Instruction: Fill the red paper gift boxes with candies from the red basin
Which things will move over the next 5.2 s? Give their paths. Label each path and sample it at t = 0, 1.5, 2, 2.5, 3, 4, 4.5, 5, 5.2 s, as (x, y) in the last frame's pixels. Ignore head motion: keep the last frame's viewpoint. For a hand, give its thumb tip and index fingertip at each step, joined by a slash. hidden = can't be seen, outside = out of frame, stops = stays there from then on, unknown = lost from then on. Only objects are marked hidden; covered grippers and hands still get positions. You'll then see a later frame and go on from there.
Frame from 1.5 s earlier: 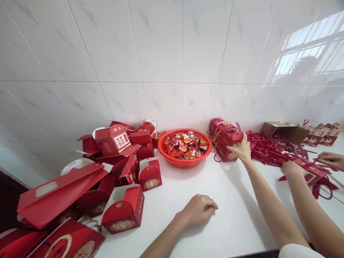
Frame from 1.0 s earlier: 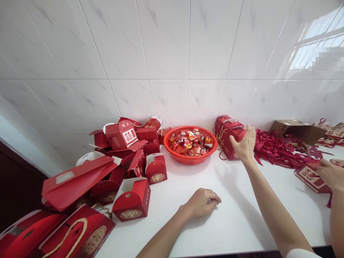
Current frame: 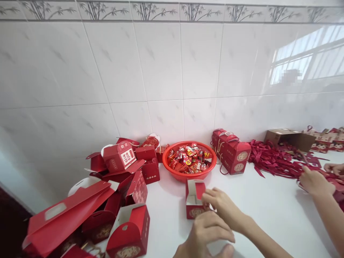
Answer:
small red gift box with gold emblem: (196, 200) (203, 202) (203, 204) (200, 199) stops
left hand: (228, 238)/(233, 233) (206, 215)/(199, 187) (204, 217)/(197, 185) (196, 201)/(190, 182) (182, 186)/(184, 182) (189, 171)/(185, 166) (193, 158)/(190, 156) (188, 156)/(188, 162) (187, 157)/(187, 158)
right hand: (206, 206)/(205, 209) (209, 196)/(206, 182) (208, 194)/(205, 184) (208, 166)/(206, 167) (193, 174)/(184, 164) (191, 152)/(196, 156) (197, 151)/(200, 154) (196, 160)/(195, 156) (197, 162)/(194, 157)

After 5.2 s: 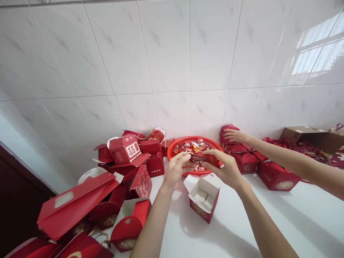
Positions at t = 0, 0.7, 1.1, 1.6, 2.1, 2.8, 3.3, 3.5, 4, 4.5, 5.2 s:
small red gift box with gold emblem: (204, 198) (204, 198) (204, 198) (204, 198) (204, 198) (204, 198) (204, 198) (204, 198) (210, 204) (209, 208) (216, 201)
red and gold snack packet: (202, 158) (217, 155) (215, 157) (204, 196) (204, 196) (204, 196) (204, 196) (204, 196) hidden hidden hidden
small red and white candy: hidden (198, 164) (199, 176) hidden hidden hidden hidden hidden hidden hidden hidden
left hand: (193, 155)/(193, 156) (197, 165)/(195, 159) (203, 176)/(204, 165) (192, 166)/(195, 158) (185, 162)/(189, 157) (187, 162)/(190, 158) (189, 165)/(192, 161) (192, 174)/(193, 168) (202, 211)/(209, 190) (207, 204)/(206, 190) (219, 195)/(211, 185)
right hand: (204, 161)/(201, 155) (216, 155)/(215, 145) (215, 155)/(213, 144) (205, 179)/(197, 165) (204, 158)/(200, 155) (203, 153)/(198, 153) (206, 178)/(198, 173) (216, 183)/(211, 165) (211, 195)/(220, 173) (221, 196)/(214, 195) (224, 214)/(232, 199)

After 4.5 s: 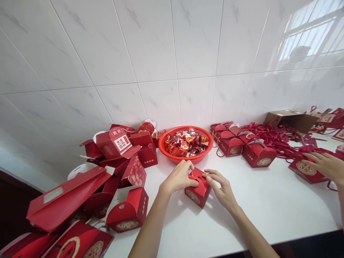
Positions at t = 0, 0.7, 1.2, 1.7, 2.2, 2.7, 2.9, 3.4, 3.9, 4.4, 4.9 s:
small red gift box with gold emblem: (198, 188) (204, 181) (220, 177) (246, 153) (244, 154) (243, 156) stops
red gift box with rounded flaps: (127, 209) (127, 209) (127, 209) (127, 209) (127, 209) (132, 208) (156, 199) (187, 190) (191, 191) (195, 183) (192, 178)
left hand: (195, 184)/(194, 173) (207, 176)/(200, 169) (214, 177)/(214, 171) (211, 180)/(212, 176) (199, 180)/(201, 176) (131, 199)/(132, 195) (161, 192)/(164, 187) (184, 178)/(189, 177) (184, 204)/(183, 179) (185, 192)/(185, 172) (183, 149)/(188, 146)
right hand: (207, 176)/(201, 176) (210, 191)/(217, 177) (216, 178)/(223, 165) (234, 155)/(244, 147) (234, 155)/(244, 148) (212, 160)/(214, 148) (200, 166)/(197, 158) (184, 178)/(179, 176) (195, 182)/(197, 182) (206, 188)/(198, 164) (196, 148)/(193, 146)

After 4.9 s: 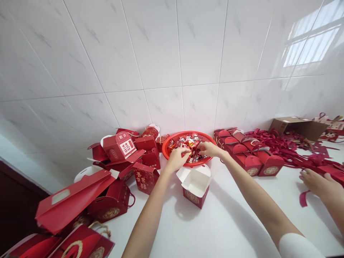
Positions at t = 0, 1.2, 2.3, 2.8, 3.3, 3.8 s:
left hand: (187, 155)/(192, 152) (187, 144)/(187, 148) (188, 143)/(190, 147) (188, 142)/(190, 145) (187, 143)/(188, 143) (191, 148)/(188, 146)
right hand: (200, 155)/(197, 152) (195, 151)/(191, 148) (190, 149)/(191, 147) (191, 149)/(191, 146) (191, 147)/(189, 145) (194, 141)/(192, 140)

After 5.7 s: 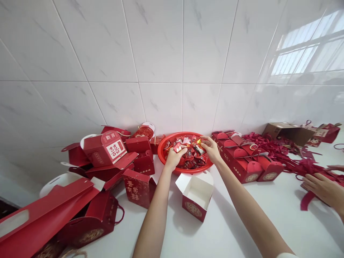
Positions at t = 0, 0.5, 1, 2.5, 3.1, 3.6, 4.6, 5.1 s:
red gift box with rounded flaps: (196, 196) (196, 196) (196, 196) (196, 196) (201, 201) (199, 207) (213, 202) (219, 201)
handful of red wrapped candies: (178, 148) (198, 201) (198, 201) hidden hidden hidden hidden hidden
red and yellow snack packet: (200, 146) (212, 150) (206, 162) (200, 201) hidden hidden hidden hidden
left hand: (189, 148)/(187, 148) (208, 179)/(202, 177) (201, 176)/(201, 161) (184, 168)/(184, 170) (201, 208)/(202, 196) (199, 202)/(193, 193) (211, 198)/(208, 183) (220, 199)/(212, 190)
right hand: (200, 143)/(199, 138) (213, 144)/(211, 138) (207, 154)/(202, 147) (204, 181)/(205, 185) (207, 193)/(208, 176) (212, 195)/(211, 183) (210, 208)/(214, 189) (210, 204)/(218, 190)

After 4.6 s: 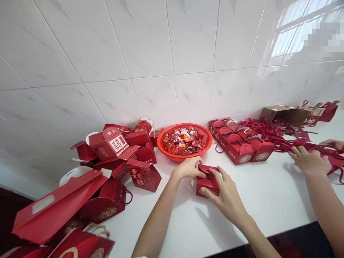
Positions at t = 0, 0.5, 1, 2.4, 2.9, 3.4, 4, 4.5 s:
red gift box with rounded flaps: (208, 181) (213, 180) (220, 175) (258, 166) stops
red floral patterned gift box: (144, 176) (144, 176) (144, 176) (149, 176) (185, 185) (188, 168) (187, 171) (186, 172)
left hand: (205, 178)/(203, 166) (213, 177)/(206, 171) (216, 171)/(215, 168) (153, 166)/(156, 164) (177, 161)/(177, 160) (185, 159)/(185, 159) (187, 144)/(188, 147) (184, 153)/(187, 153)
right hand: (204, 185)/(207, 170) (205, 182)/(212, 171) (216, 175)/(218, 166) (200, 161)/(197, 153) (191, 168)/(189, 157) (193, 165)/(190, 152) (199, 156)/(194, 148) (184, 146)/(186, 144)

